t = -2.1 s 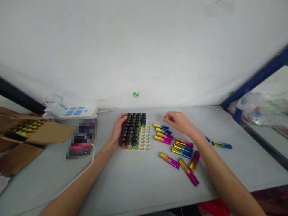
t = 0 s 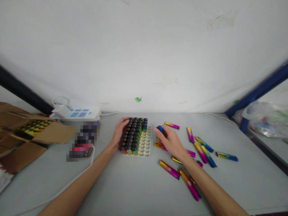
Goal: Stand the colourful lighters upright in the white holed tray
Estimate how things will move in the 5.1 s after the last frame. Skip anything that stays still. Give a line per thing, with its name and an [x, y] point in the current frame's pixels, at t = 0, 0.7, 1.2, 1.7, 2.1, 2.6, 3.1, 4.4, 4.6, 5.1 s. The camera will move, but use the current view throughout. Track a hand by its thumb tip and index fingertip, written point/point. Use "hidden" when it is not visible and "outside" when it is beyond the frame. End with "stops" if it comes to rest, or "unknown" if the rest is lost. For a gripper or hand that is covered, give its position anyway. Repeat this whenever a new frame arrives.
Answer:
blue and gold lighter: [161, 130] [147, 129] [144, 128] [144, 128] hidden hidden hidden hidden hidden hidden
blue and gold lighter: hidden hidden hidden [165, 134] [167, 127] [161, 127] [162, 134] [144, 131] stops
right hand: [155, 129]/[159, 137] [145, 131]/[148, 134] [152, 131]/[153, 133] [166, 136]/[168, 137] [164, 125]/[168, 129] [157, 128]/[158, 131] [157, 133]/[162, 141] [144, 134]/[145, 134] [147, 136]/[150, 134] [202, 141]/[204, 140]

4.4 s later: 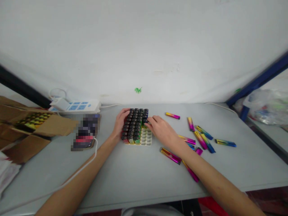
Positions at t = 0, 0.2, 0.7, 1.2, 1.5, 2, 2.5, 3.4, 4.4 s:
blue and gold lighter: [204, 133] [204, 133] [204, 131] [192, 112] [167, 120] [167, 123] [164, 128] [154, 128] [145, 125]
right hand: [145, 125]/[146, 125] [148, 127]/[151, 125] [203, 130]/[204, 130] [189, 113]/[190, 108] [167, 113]/[164, 120] [159, 120]/[166, 130] [155, 125]/[163, 134] [151, 125]/[155, 131] [144, 128]/[146, 129]

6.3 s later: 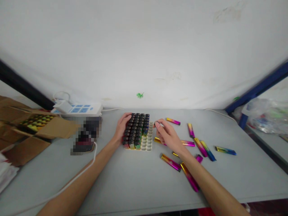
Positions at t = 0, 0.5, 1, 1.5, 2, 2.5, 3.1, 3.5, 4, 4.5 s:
blue and gold lighter: [161, 126] [163, 128] [160, 128] [148, 134] [145, 133] hidden hidden hidden hidden hidden
blue and gold lighter: [176, 155] [176, 155] [176, 155] [176, 155] [176, 155] [176, 155] [181, 136] [164, 129] [165, 128] [164, 133]
right hand: [155, 123]/[155, 129] [156, 127]/[162, 134] [154, 127]/[156, 132] [149, 134]/[153, 141] [145, 138]/[146, 137] [162, 143]/[163, 145] [179, 136]/[177, 135] [162, 123]/[162, 126] [157, 126]/[164, 135] [157, 132]/[164, 140]

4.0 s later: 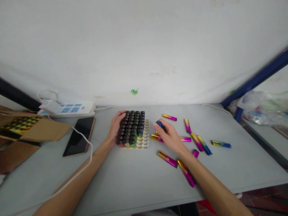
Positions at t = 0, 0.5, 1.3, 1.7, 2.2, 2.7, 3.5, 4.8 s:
blue and gold lighter: [161, 126] [160, 131] [144, 137] [140, 139] hidden hidden hidden hidden
blue and gold lighter: [221, 144] [221, 144] [221, 144] [221, 144] [221, 144] [221, 144] [210, 141] [174, 122]
pink and gold lighter: [197, 142] [197, 142] [197, 142] [197, 142] [195, 138] [193, 133] [188, 128] [188, 128]
pink and gold lighter: [184, 139] [184, 139] [184, 139] [184, 139] [182, 136] [181, 134] [178, 129] [178, 129]
pink and gold lighter: [186, 173] [186, 173] [186, 173] [186, 173] [186, 173] [179, 152] [177, 149] [177, 149]
pink and gold lighter: [167, 159] [167, 159] [167, 159] [167, 159] [167, 159] [164, 153] [160, 155] [160, 155]
right hand: [153, 124]/[160, 132] [153, 130]/[160, 137] [147, 134]/[150, 137] [142, 140]/[145, 140] [169, 147]/[169, 143] [174, 155]/[175, 138] [208, 141]/[205, 137] [170, 124]/[166, 120]

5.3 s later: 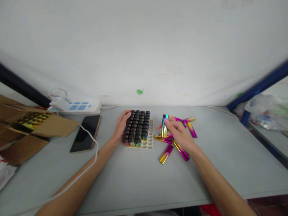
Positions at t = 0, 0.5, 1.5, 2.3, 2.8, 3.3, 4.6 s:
blue and gold lighter: [165, 125] [163, 127] [163, 131] [157, 132] [147, 140] [145, 141] [143, 140]
right hand: [162, 121]/[159, 130] [156, 125]/[161, 135] [154, 128]/[164, 137] [154, 132]/[159, 137] [146, 143]/[149, 143] [143, 145]/[148, 142] unknown

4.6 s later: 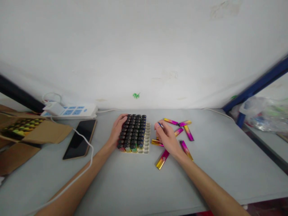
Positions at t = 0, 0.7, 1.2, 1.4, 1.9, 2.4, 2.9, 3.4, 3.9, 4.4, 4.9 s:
blue and gold lighter: hidden [159, 130] [154, 146] [145, 148] [141, 148] [140, 148] hidden hidden hidden hidden hidden
pink and gold lighter: [185, 124] [185, 124] [185, 124] [185, 124] [185, 124] [184, 121] [183, 119] [160, 129] [164, 131] [157, 123] [150, 117]

